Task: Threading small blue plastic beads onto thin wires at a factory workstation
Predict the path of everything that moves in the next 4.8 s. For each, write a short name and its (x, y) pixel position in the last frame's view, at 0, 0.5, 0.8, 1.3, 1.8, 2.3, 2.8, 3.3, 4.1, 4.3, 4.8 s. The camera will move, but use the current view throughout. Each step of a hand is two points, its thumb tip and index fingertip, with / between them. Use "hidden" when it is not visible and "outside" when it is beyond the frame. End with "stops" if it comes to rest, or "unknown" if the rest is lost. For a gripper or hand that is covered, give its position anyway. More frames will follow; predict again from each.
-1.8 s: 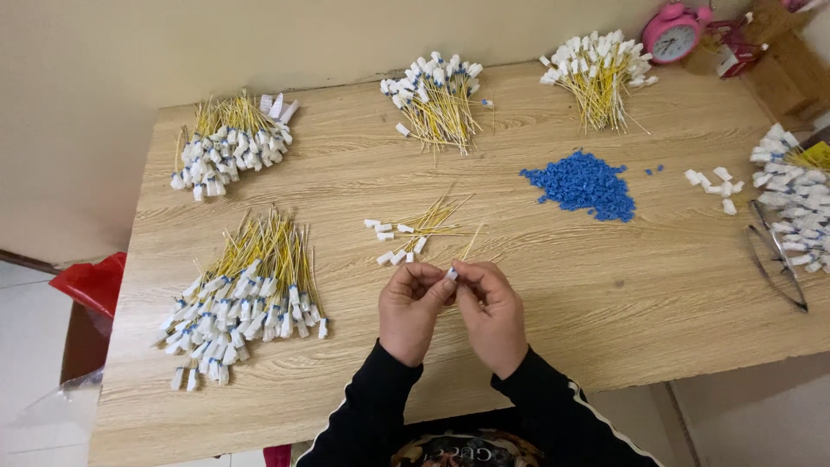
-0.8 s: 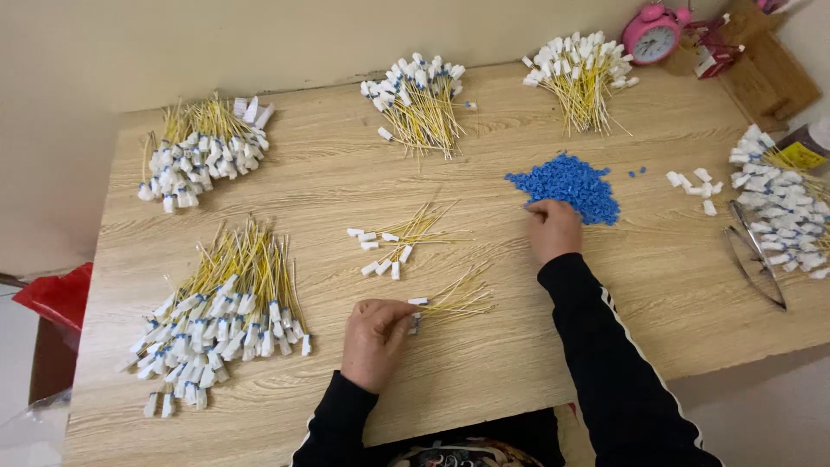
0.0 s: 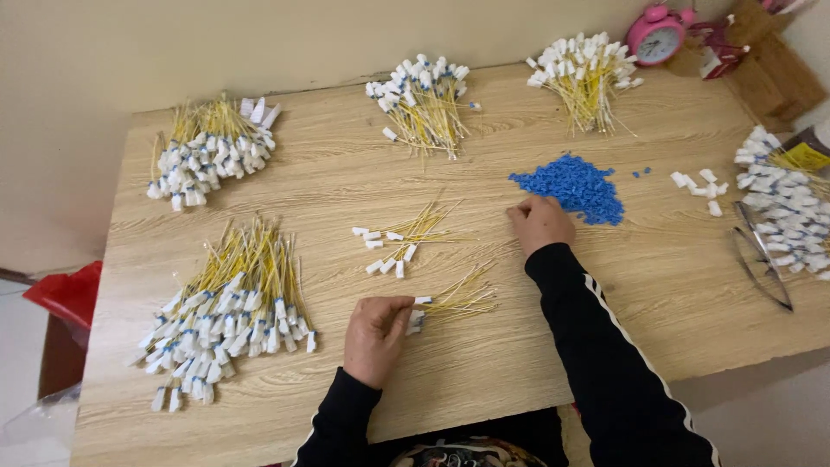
yellow wire pair with white connector: hidden hidden hidden hidden (451, 247) (452, 257) (452, 258) (441, 295) hidden hidden hidden
small blue plastic bead: hidden hidden (502, 256) (467, 266) (441, 269) (443, 279) (438, 284) hidden hidden hidden hidden
left hand: (408, 310)/(412, 303) (387, 240)/(387, 229) (396, 246)/(398, 239) (398, 244)/(396, 237) (437, 284)/(433, 261) (442, 295)/(441, 273) (442, 291)/(442, 271) (408, 311)/(411, 298) (376, 257)/(373, 245) (379, 257)/(376, 247) (402, 271)/(407, 260)
right hand: (511, 210)/(519, 216) (510, 246)/(506, 241) (509, 250)/(498, 249) (469, 272)/(467, 258) (445, 272)/(442, 262) (448, 284)/(441, 271) (448, 295)/(434, 277) (539, 210)/(540, 209) (509, 246)/(515, 244) (484, 261)/(486, 250) (428, 270)/(428, 258)

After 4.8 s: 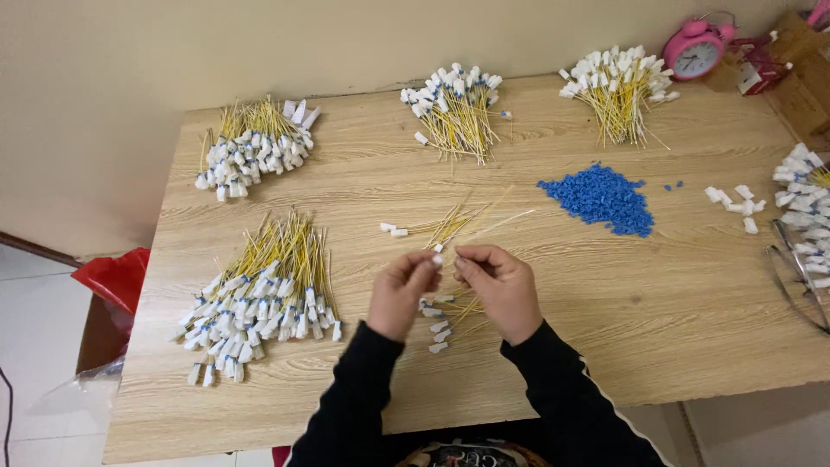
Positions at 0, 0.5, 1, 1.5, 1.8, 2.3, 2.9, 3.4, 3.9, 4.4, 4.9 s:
yellow wire pair with white connector: (469, 237) (475, 247) (475, 247) (477, 265) (471, 293) hidden hidden hidden hidden hidden hidden
left hand: (430, 265)/(436, 255) (455, 283)/(455, 263) (458, 278)/(456, 259) (449, 287)/(452, 270) (437, 310)/(450, 296) (405, 246)/(406, 231) (403, 241)/(404, 229) (396, 247)/(395, 231) (440, 256)/(430, 247) (469, 273)/(459, 254) (480, 286)/(469, 264)
right hand: (456, 264)/(457, 253) (463, 268)/(463, 257) (464, 276)/(457, 256) (477, 283)/(472, 263) (549, 210)/(546, 200) (535, 206)/(534, 191) (514, 183)/(522, 184) (520, 203)/(523, 198) (514, 208)/(520, 215) (468, 260)/(467, 254) (477, 271)/(471, 261)

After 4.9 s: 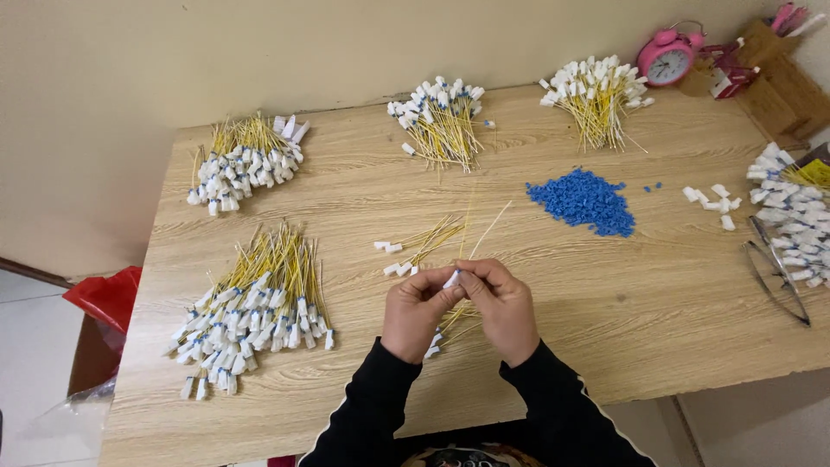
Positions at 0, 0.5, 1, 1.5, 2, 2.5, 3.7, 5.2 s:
yellow wire pair with white connector: (469, 254) (474, 256) (459, 291) (461, 290) hidden hidden hidden hidden
yellow wire pair with white connector: hidden hidden hidden hidden hidden hidden (418, 227) (455, 251)
left hand: (468, 289)/(457, 268) (465, 287)/(458, 270) (428, 304)/(428, 292) (423, 300)/(425, 289) (384, 255)/(382, 242) (412, 284)/(407, 268) (399, 261)/(399, 250) (439, 283)/(443, 268)
right hand: (464, 273)/(458, 264) (464, 283)/(451, 269) (582, 231)/(578, 223) (570, 237)/(568, 227) (560, 231)/(568, 233) (549, 235)/(562, 232) (486, 263)/(485, 254) (448, 269)/(442, 258)

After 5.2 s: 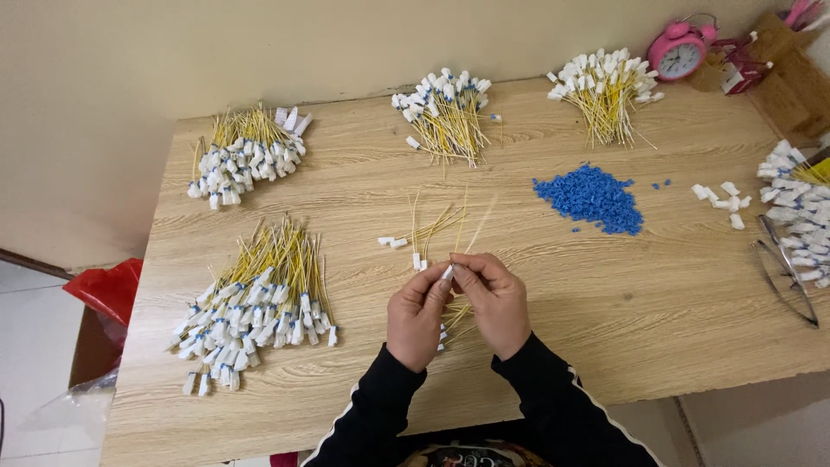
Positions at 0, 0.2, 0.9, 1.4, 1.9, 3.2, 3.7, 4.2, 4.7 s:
yellow wire pair with white connector: (464, 249) (464, 251) (452, 293) hidden hidden hidden hidden hidden hidden
yellow wire pair with white connector: (415, 235) (415, 235) (415, 235) (415, 235) (437, 245) (460, 244) (464, 247) (469, 247) (460, 277)
left hand: (447, 281)/(451, 266) (442, 279)/(450, 264) (428, 311)/(429, 296) (422, 264)/(404, 257) (413, 268)/(405, 260) (444, 279)/(450, 262) (440, 277)/(447, 264) (443, 274)/(451, 262) (432, 296)/(437, 281)
right hand: (457, 267)/(452, 256) (460, 273)/(449, 258) (518, 268)/(518, 253) (575, 236)/(580, 229) (566, 229)/(568, 231) (455, 265)/(450, 256) (462, 276)/(448, 257) (465, 275)/(450, 255) (549, 234)/(552, 227)

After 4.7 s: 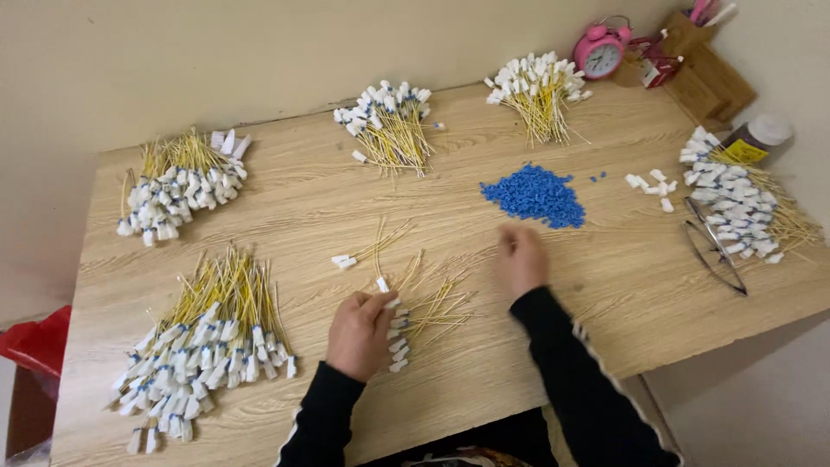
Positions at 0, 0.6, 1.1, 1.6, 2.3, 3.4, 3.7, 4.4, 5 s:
yellow wire pair with white connector: (379, 256) (379, 256) (377, 266) (377, 275) (391, 260) (411, 272) (414, 272) hidden hidden
left hand: (392, 312)/(397, 296) (394, 282)/(371, 281) (366, 283)/(358, 283) (371, 278)/(371, 266) (378, 276)/(379, 263) (407, 289)/(406, 274) (404, 290)/(403, 276) (378, 296)/(382, 288) (356, 275)/(354, 259)
right hand: (502, 236)/(504, 228) (511, 218)/(517, 219) (505, 246)/(505, 238) (483, 241)/(489, 239) (425, 290)/(425, 281) (417, 288)/(409, 274) (412, 301)/(406, 279) (498, 215)/(497, 198) (496, 221)/(491, 212)

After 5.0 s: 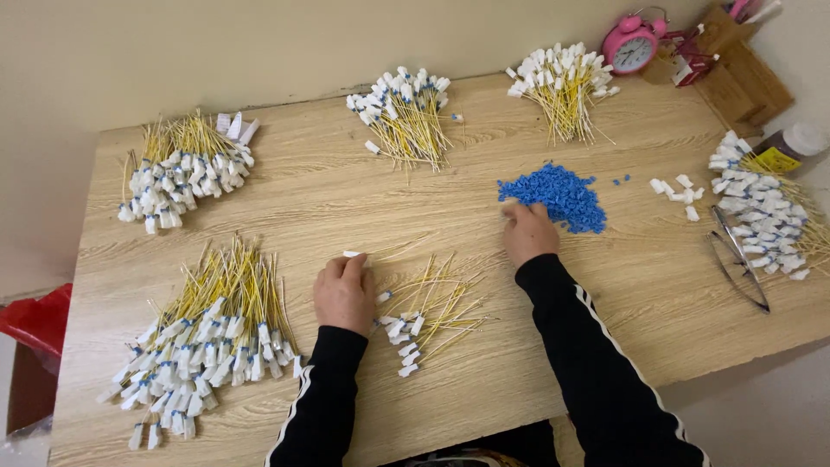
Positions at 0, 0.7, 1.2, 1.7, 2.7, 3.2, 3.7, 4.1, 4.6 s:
yellow wire pair with white connector: (387, 257) (389, 258) (394, 238) (416, 244) (436, 253) (437, 253) (436, 254) (436, 257) (439, 270)
small blue plastic bead: hidden hidden (445, 268) (436, 278) (444, 285) (441, 280) hidden hidden hidden
left hand: (366, 274)/(363, 257) (368, 280)/(364, 269) (380, 277)/(375, 262) (397, 287)/(397, 272) (416, 298)/(413, 277) (417, 298)/(414, 279) (414, 299)/(413, 281) (419, 301)/(411, 280) (405, 296)/(415, 284)
right hand: (512, 222)/(507, 211) (500, 224)/(505, 225) (454, 269)/(443, 264) (441, 283)/(430, 270) (450, 289)/(439, 277) (449, 286)/(435, 271) (451, 281)/(439, 272) (441, 285)/(441, 276) (432, 284)/(430, 278)

